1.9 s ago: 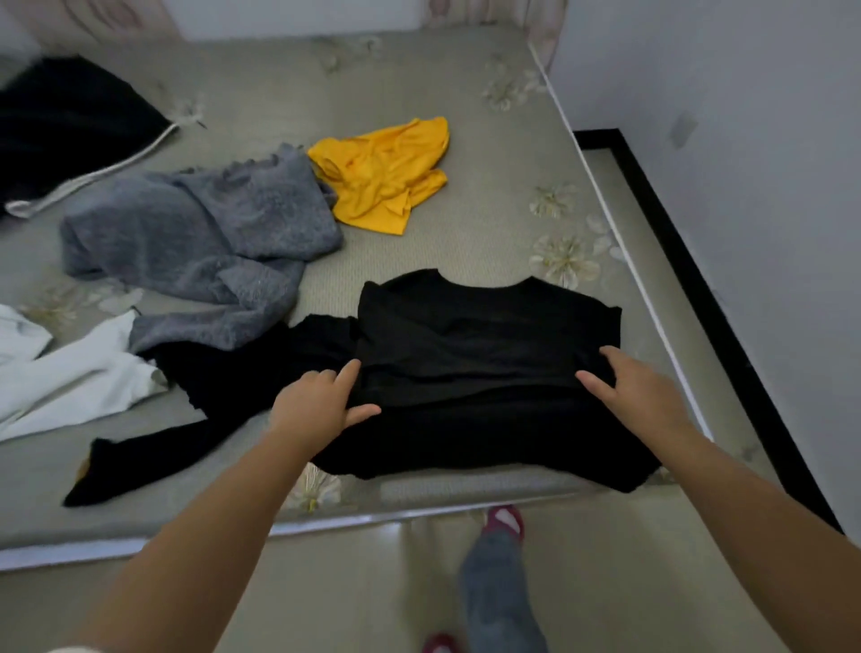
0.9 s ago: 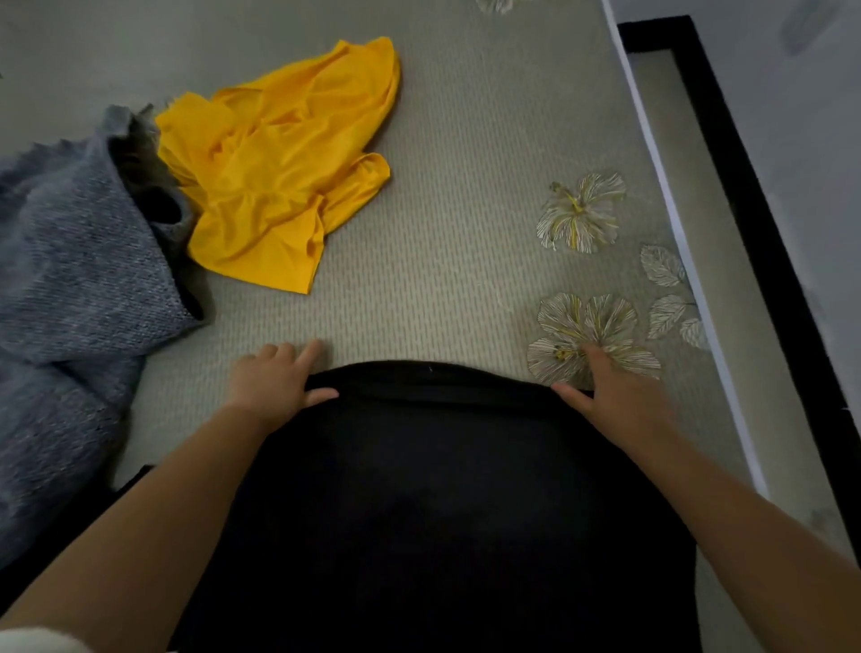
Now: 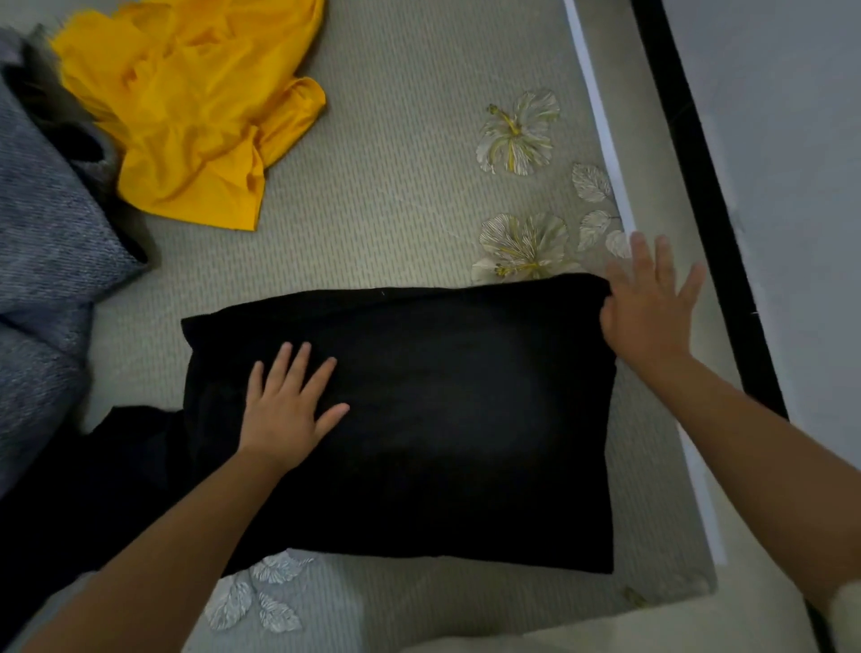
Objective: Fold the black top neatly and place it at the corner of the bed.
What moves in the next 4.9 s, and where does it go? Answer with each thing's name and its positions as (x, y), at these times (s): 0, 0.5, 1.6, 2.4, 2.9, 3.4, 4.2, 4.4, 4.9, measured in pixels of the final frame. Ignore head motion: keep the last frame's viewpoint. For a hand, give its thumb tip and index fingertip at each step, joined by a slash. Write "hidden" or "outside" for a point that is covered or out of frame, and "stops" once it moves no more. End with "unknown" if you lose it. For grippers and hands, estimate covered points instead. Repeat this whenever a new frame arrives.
black top: (410, 424) (410, 424) (399, 464) (400, 459) (395, 461) (392, 456) (381, 420) (378, 428) (379, 445)
left hand: (353, 386)/(324, 378) (346, 528)/(321, 493) (137, 537)/(119, 551) (256, 538)/(243, 453) (201, 408)/(192, 410) (150, 394)/(160, 407) (179, 315)/(179, 333) (180, 320)/(149, 307) (445, 405)/(453, 360)
right hand: (620, 310)/(614, 279) (564, 541)/(600, 516) (607, 539)/(643, 569) (464, 509)/(492, 470) (437, 474)/(467, 415) (380, 424)/(397, 378) (362, 309)/(376, 305) (386, 317)/(403, 302) (566, 511)/(603, 492)

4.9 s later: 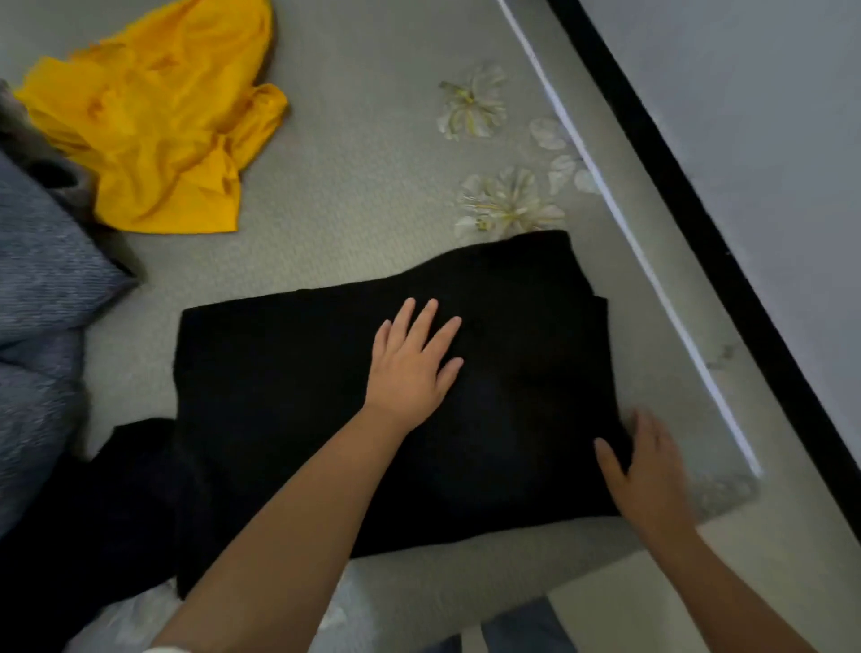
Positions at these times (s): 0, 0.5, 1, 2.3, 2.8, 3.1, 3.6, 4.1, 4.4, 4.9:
black top: (397, 411) (446, 397) (554, 399) (391, 487) (409, 451) (416, 446) (387, 460) (383, 450) (398, 464) (398, 460)
left hand: (456, 353)/(454, 309) (572, 323)/(625, 302) (621, 275)/(619, 248) (403, 385)/(427, 317) (285, 483)/(322, 420) (292, 402)/(324, 383) (270, 431)/(289, 385) (360, 446)/(353, 387) (430, 438)/(448, 361) (463, 412)/(494, 341)
right hand: (595, 439)/(628, 416) (589, 438)/(603, 448) (696, 382)/(703, 349) (511, 458)/(551, 442) (300, 596)/(365, 555) (302, 580)/(359, 550) (409, 517)/(434, 483) (458, 472)/(502, 426) (472, 471)/(516, 417) (458, 473)/(517, 408)

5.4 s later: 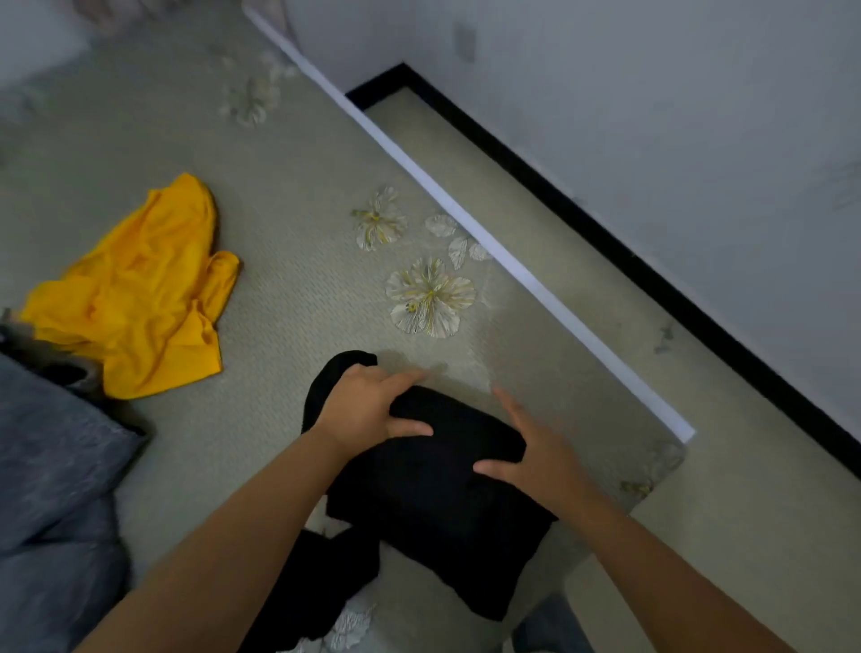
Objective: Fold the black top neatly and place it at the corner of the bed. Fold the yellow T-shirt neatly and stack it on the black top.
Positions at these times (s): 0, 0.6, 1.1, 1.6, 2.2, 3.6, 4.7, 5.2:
black top: (437, 478) outside outside outside outside (168, 52) stops
left hand: (422, 441)/(418, 379) outside outside outside outside (181, 40)/(156, 52) (222, 144)/(201, 165) (313, 234)/(309, 280)
right hand: (465, 462)/(494, 378) outside outside outside outside (190, 20)/(168, 14) (197, 81)/(187, 116) (235, 219)/(212, 225)

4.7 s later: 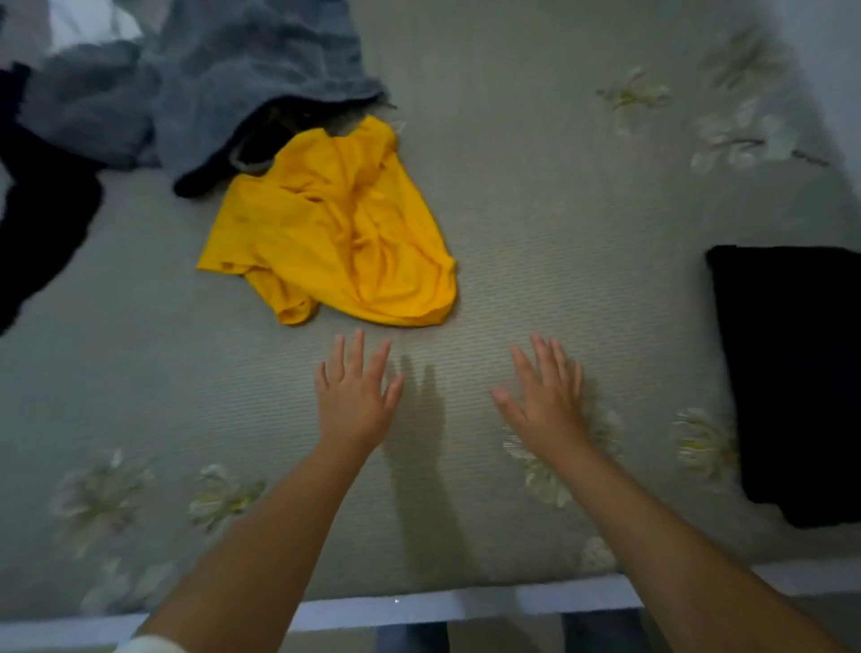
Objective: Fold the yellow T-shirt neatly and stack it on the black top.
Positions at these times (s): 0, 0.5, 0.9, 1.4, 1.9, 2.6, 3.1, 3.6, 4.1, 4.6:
yellow T-shirt: (336, 229) (293, 237) (257, 339) (286, 363) (234, 395) (280, 386) (259, 403) (209, 385) outside hidden
left hand: (397, 373)/(383, 334) (234, 423)/(227, 389) (257, 431)/(242, 382) (241, 420)/(249, 378) (152, 463)/(149, 470) (244, 486)/(218, 425) (187, 516)/(187, 500) outside unknown
right hand: (490, 386)/(507, 346) (343, 344)/(368, 316) (345, 443)/(342, 487) (397, 410)/(425, 410) (311, 373)/(328, 355) (251, 385)/(252, 342) (265, 375)/(286, 362) (199, 231)/(227, 229) unknown

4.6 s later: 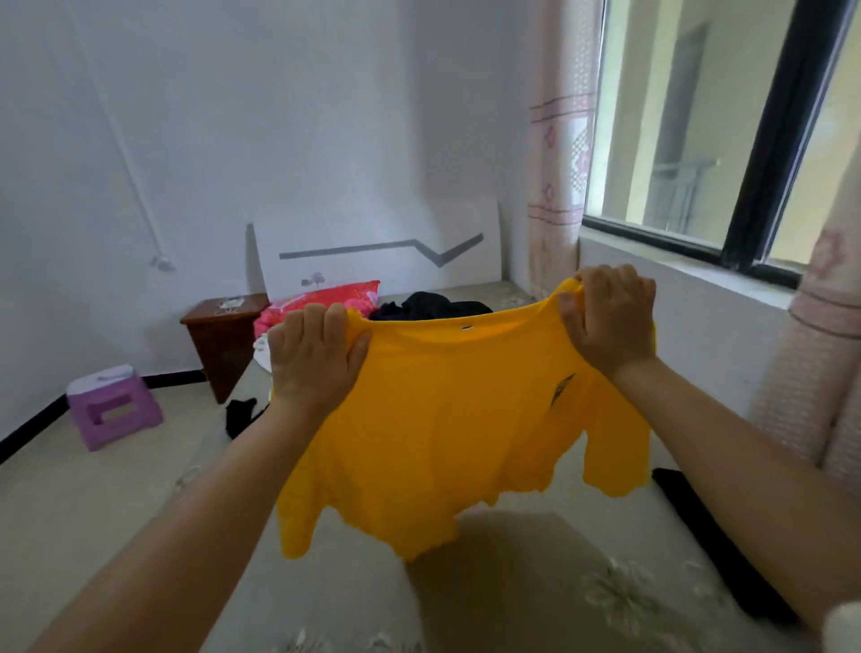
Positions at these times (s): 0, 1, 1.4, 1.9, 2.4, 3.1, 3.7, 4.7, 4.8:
yellow T-shirt: (457, 411) (424, 529) (416, 530) (414, 536) (411, 557) (429, 536) (445, 522) (424, 564) (424, 566)
left hand: (361, 327)/(330, 316) (354, 432)/(333, 421) (372, 475)/(347, 466) (381, 478)/(372, 454) (429, 498)/(422, 487) (478, 483)/(468, 468) (470, 463)/(464, 451) (455, 526)/(458, 506) (444, 525)/(446, 507)
right hand: (565, 289)/(584, 293) (458, 429)/(486, 419) (445, 460)/(465, 445) (438, 462)/(445, 442) (496, 493)/(508, 495) (542, 472)/(555, 478) (540, 475)/(547, 484) (493, 549)/(495, 545) (484, 541)/(493, 542)

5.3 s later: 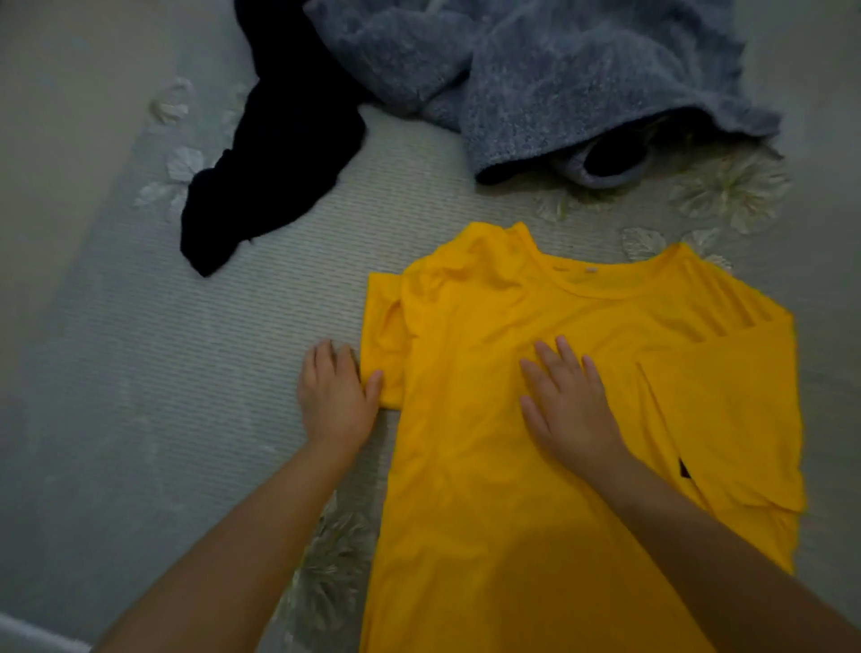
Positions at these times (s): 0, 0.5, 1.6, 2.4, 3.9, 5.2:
yellow T-shirt: (579, 471) (509, 443) (553, 498) (490, 449) (554, 379) (567, 480)
left hand: (371, 362)/(340, 344) (379, 421)/(352, 419) (396, 442)/(386, 419) (348, 395)/(334, 417) (480, 182)/(465, 181) (512, 591)/(475, 538)
right hand: (526, 409)/(529, 378) (376, 297)/(374, 270) (532, 414)/(520, 384) (407, 228)/(405, 217) (740, 223)/(753, 227) (663, 631)/(676, 573)

